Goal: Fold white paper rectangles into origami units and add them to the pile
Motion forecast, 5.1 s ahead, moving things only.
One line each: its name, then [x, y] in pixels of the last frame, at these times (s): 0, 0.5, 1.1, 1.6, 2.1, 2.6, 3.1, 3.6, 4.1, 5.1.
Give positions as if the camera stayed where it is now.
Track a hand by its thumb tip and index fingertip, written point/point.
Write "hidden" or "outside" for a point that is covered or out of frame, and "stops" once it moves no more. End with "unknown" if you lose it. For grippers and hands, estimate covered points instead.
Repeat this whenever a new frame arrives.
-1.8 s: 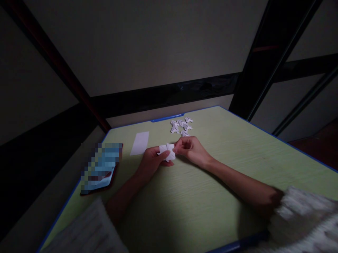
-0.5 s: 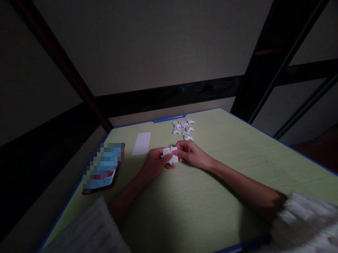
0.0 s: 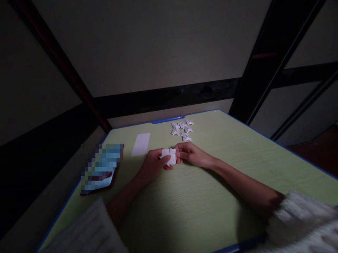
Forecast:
white folded origami paper: [169, 156] [170, 156] [170, 158] [171, 147] [172, 141] [168, 147] [169, 150] [170, 152] [171, 149] [170, 148]
left hand: [173, 157]/[173, 159] [174, 157]/[174, 159] [176, 157]/[174, 163] [171, 150]/[171, 158] [169, 149]/[170, 151] [170, 151]/[170, 150] [173, 153]/[170, 152] [172, 157]/[170, 153] [174, 154]/[172, 152] [173, 154]/[168, 152]
right hand: [174, 156]/[176, 158] [171, 158]/[177, 156] [173, 159]/[178, 159] [174, 146]/[180, 149] [178, 143]/[179, 141] [175, 154]/[169, 154] [173, 159]/[172, 156] [172, 160]/[173, 158] [171, 153]/[175, 154] [170, 152]/[176, 155]

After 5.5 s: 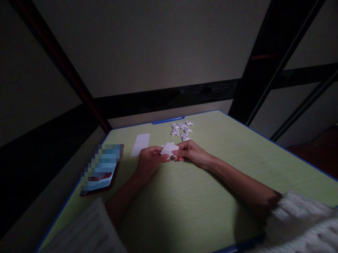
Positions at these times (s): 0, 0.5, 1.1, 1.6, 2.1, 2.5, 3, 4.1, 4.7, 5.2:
white folded origami paper: [170, 149] [170, 149] [168, 149] [169, 151] [171, 153] [172, 153] [172, 152] [172, 153] [173, 153] [175, 153]
left hand: [172, 156]/[167, 153] [173, 155]/[168, 152] [171, 153]/[165, 143] [175, 159]/[168, 142] [176, 160]/[169, 145] [175, 160]/[168, 148] [173, 155]/[167, 152] [169, 151]/[169, 148] [168, 153]/[170, 151] [171, 157]/[173, 154]
right hand: [170, 155]/[175, 157] [171, 155]/[175, 157] [170, 153]/[174, 157] [170, 160]/[173, 161] [170, 157]/[172, 157] [169, 157]/[173, 157] [172, 151]/[173, 148] [171, 149]/[174, 148] [174, 147]/[175, 148] [176, 147]/[174, 148]

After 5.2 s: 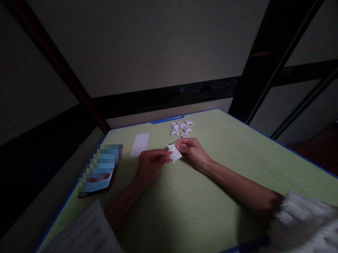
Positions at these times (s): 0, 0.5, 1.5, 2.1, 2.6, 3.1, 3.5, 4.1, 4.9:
white folded origami paper: [174, 153] [175, 154] [173, 154] [173, 154] [173, 155] [171, 155] [172, 155] [172, 157] [174, 161]
left hand: [170, 157]/[172, 154] [172, 157]/[174, 158] [171, 158]/[166, 154] [170, 157]/[166, 155] [173, 157]/[169, 158] [170, 152]/[171, 157] [171, 151]/[174, 156] [170, 155]/[172, 162] [172, 158]/[173, 165]
right hand: [175, 147]/[174, 148] [175, 146]/[173, 148] [170, 152]/[174, 152] [171, 152]/[172, 152] [171, 149]/[169, 152] [171, 153]/[172, 152] [171, 150]/[172, 151] [171, 151]/[172, 153] [175, 150]/[177, 158]

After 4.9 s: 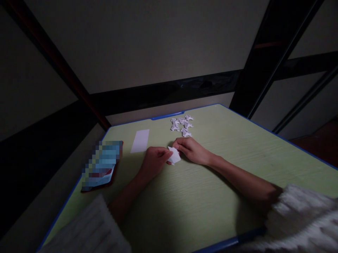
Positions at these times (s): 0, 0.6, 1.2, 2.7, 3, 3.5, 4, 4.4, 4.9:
white folded origami paper: [174, 156] [175, 151] [174, 147] [174, 153] [175, 152] [168, 142] [169, 143] [171, 150] [169, 150]
left hand: [172, 153]/[173, 160] [173, 150]/[173, 156] [171, 148]/[173, 154] [172, 151]/[174, 157] [173, 153]/[177, 154] [171, 147]/[169, 147] [171, 147]/[170, 154] [169, 142]/[167, 143] [163, 140]/[166, 150]
right hand: [175, 146]/[177, 153] [173, 145]/[177, 149] [171, 156]/[175, 148] [172, 148]/[175, 153] [173, 146]/[176, 150] [169, 150]/[172, 138] [170, 146]/[175, 141] [169, 149]/[173, 147] [167, 150]/[174, 147]

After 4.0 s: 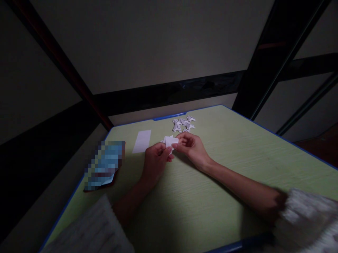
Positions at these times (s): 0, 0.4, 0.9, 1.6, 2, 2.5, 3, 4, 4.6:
white folded origami paper: [171, 143] [173, 150] stops
left hand: [173, 148]/[172, 155] [171, 143]/[169, 144] [165, 140]/[167, 150] [167, 144]/[169, 149] stops
right hand: [172, 147]/[176, 142] [171, 150]/[175, 147] [169, 151]/[176, 148] [170, 151]/[177, 148] [172, 147]/[175, 146] [174, 147]/[168, 149] stops

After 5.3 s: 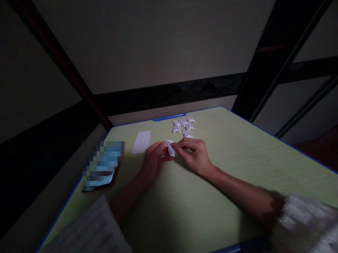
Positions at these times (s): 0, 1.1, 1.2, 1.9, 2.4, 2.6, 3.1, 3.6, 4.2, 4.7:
white folded origami paper: [171, 148] [174, 153] [174, 153] [174, 155] [174, 154] [174, 153] [175, 154] [175, 155] [175, 155] [174, 152]
left hand: [167, 143]/[170, 146] [177, 156]/[174, 160] [176, 157]/[174, 161] [177, 158]/[175, 162] [177, 158]/[175, 160] [179, 159]/[176, 159] [179, 160]/[176, 160] [180, 161]/[177, 161] [180, 160]/[176, 160] [179, 158]/[175, 158]
right hand: [175, 148]/[170, 148] [176, 155]/[177, 153] [176, 155]/[176, 154] [177, 158]/[176, 156] [177, 157]/[176, 156] [177, 156]/[176, 155] [172, 154]/[174, 152] [173, 154]/[176, 153] [172, 148]/[175, 153] [171, 152]/[173, 150]

